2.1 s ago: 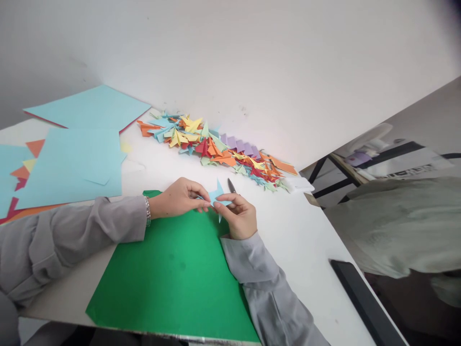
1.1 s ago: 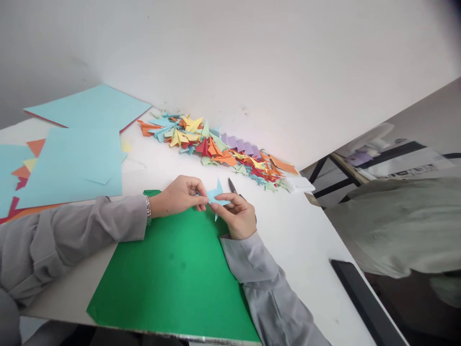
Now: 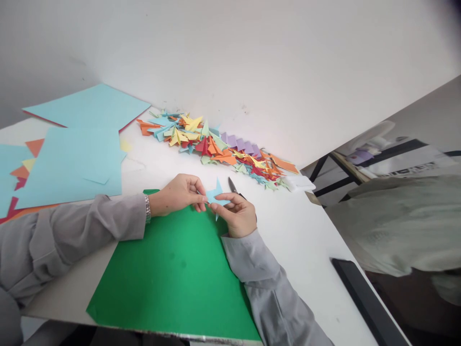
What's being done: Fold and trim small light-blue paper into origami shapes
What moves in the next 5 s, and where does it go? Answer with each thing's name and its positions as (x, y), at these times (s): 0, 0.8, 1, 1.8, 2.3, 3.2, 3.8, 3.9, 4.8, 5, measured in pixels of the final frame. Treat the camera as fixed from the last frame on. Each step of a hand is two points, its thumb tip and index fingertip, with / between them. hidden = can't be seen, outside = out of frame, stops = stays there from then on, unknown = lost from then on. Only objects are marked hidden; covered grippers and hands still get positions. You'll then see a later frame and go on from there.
left hand: (212, 202)/(204, 197) (212, 195)/(206, 190) (212, 196)/(206, 191) (210, 204)/(207, 192) (212, 207)/(211, 193) (210, 209)/(210, 194) (213, 208)/(211, 194) (213, 209)/(210, 195) (213, 204)/(215, 188) (212, 203)/(216, 188)

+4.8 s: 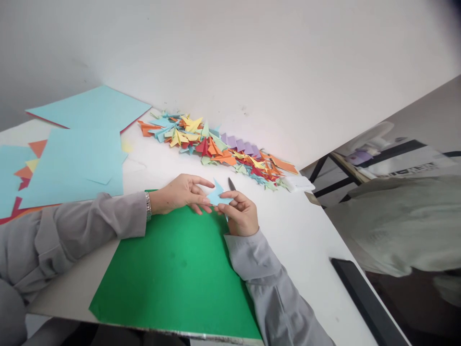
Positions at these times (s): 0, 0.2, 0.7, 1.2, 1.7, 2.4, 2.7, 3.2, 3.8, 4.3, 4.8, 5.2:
light-blue origami butterfly: (217, 196) (217, 196) (217, 196) (209, 205) (209, 199) (212, 197) (211, 199) (208, 198) (211, 188) stops
left hand: (214, 204)/(215, 188) (213, 203)/(216, 188) (210, 197)/(216, 185) (211, 204)/(216, 190) (210, 195)/(212, 181) (210, 202)/(213, 204) (212, 200)/(212, 200) (212, 203)/(211, 201) (211, 201)/(214, 175) (211, 200)/(213, 194) (209, 198)/(211, 193) (211, 197)/(210, 196)

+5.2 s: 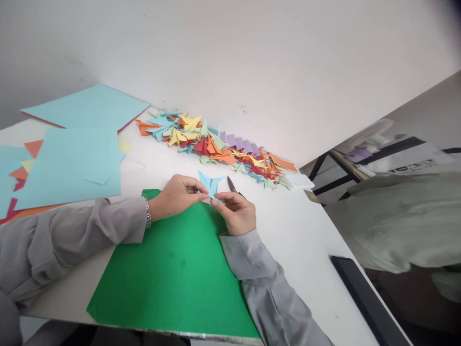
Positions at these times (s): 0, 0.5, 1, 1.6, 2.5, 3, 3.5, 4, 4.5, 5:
light-blue origami butterfly: (211, 186) (212, 187) (212, 189) (211, 190) (211, 191) (212, 193) (212, 194) (210, 195) stops

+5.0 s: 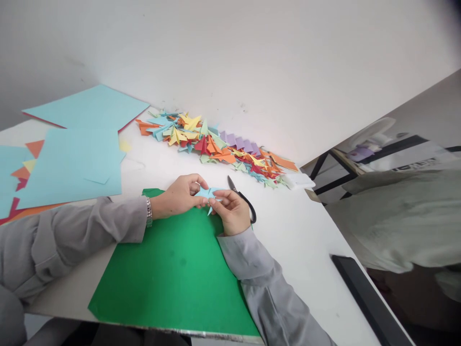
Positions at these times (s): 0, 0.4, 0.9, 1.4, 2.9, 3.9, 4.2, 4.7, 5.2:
right hand: (208, 199)/(215, 194) (207, 202)/(213, 194) (209, 202)/(215, 192) (216, 203)/(214, 191) (211, 198)/(214, 201) (207, 201)/(215, 199) (212, 199)/(215, 198) (214, 195)/(222, 196) (212, 195)/(214, 202)

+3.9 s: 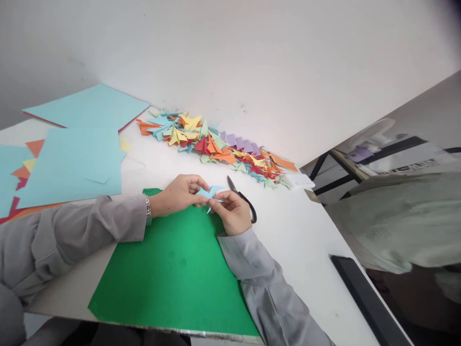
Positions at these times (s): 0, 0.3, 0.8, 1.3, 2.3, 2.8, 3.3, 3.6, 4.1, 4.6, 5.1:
left hand: (209, 202)/(209, 192) (208, 199)/(210, 190) (209, 196)/(211, 189) (211, 198)/(214, 188) (211, 198)/(215, 177) (209, 202)/(212, 194) (208, 199)/(211, 191) (210, 200)/(213, 196) (210, 196)/(210, 193) stops
right hand: (207, 201)/(215, 199) (212, 199)/(215, 198) (214, 195)/(222, 195) (212, 194)/(214, 202) (216, 192)/(214, 199) (222, 190)/(221, 195) (210, 198)/(215, 198) (214, 197)/(215, 197) (210, 199)/(213, 195) (210, 198)/(211, 198) (213, 195)/(215, 197)

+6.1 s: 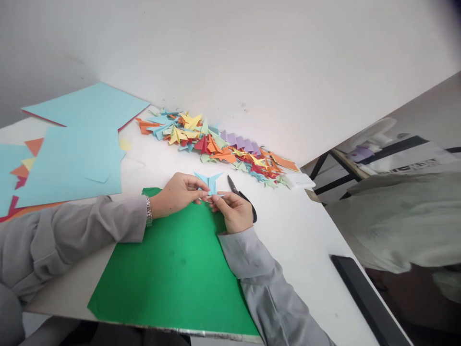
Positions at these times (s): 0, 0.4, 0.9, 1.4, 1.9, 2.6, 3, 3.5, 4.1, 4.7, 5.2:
right hand: (212, 194)/(213, 196) (213, 194)/(213, 199) (212, 194)/(213, 199) (212, 195)/(211, 198) (212, 195)/(211, 199) (211, 196)/(211, 199) (209, 197)/(210, 200) (212, 197)/(213, 199) (210, 198)/(211, 201) (213, 197)/(209, 203) (208, 200)/(207, 208)

